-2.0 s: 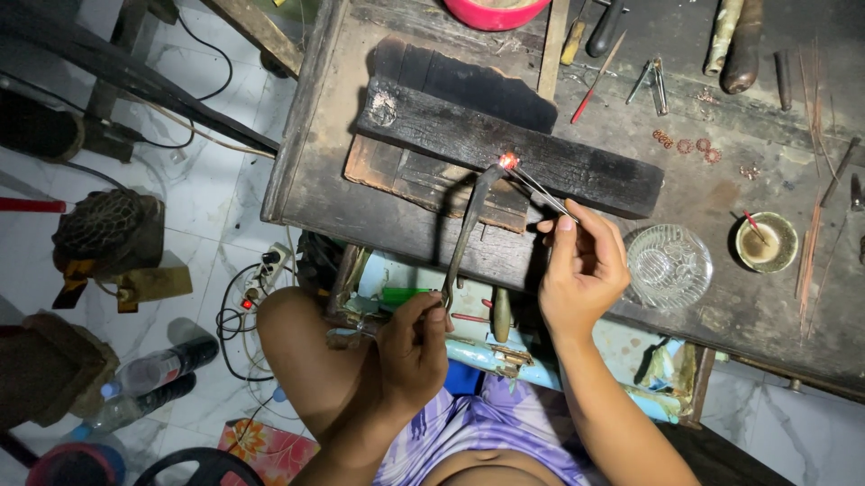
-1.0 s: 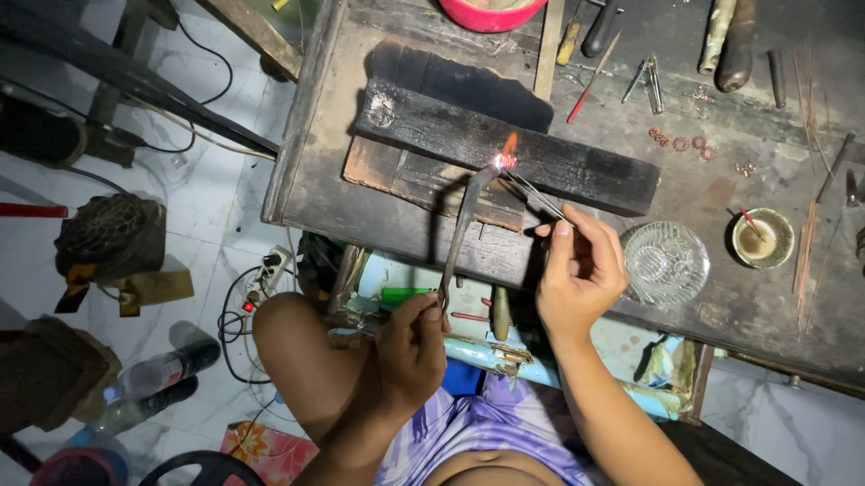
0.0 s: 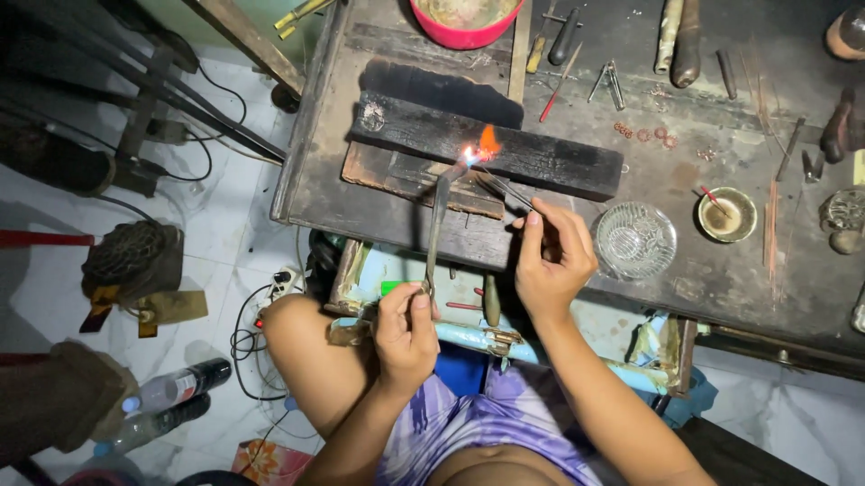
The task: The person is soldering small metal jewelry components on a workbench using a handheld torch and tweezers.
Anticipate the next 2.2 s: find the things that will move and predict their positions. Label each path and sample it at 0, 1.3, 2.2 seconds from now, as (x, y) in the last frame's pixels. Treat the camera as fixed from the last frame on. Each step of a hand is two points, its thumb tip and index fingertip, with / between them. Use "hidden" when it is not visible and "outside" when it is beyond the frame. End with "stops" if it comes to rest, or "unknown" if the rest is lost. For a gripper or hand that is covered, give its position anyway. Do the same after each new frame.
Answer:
metal tweezers: (511, 192) (506, 235) (558, 263)
left hand: (421, 298)/(421, 284) (293, 120)/(291, 114) (308, 249)/(309, 251)
right hand: (540, 212)/(534, 202) (530, 247)/(527, 242) (571, 288)/(572, 288)

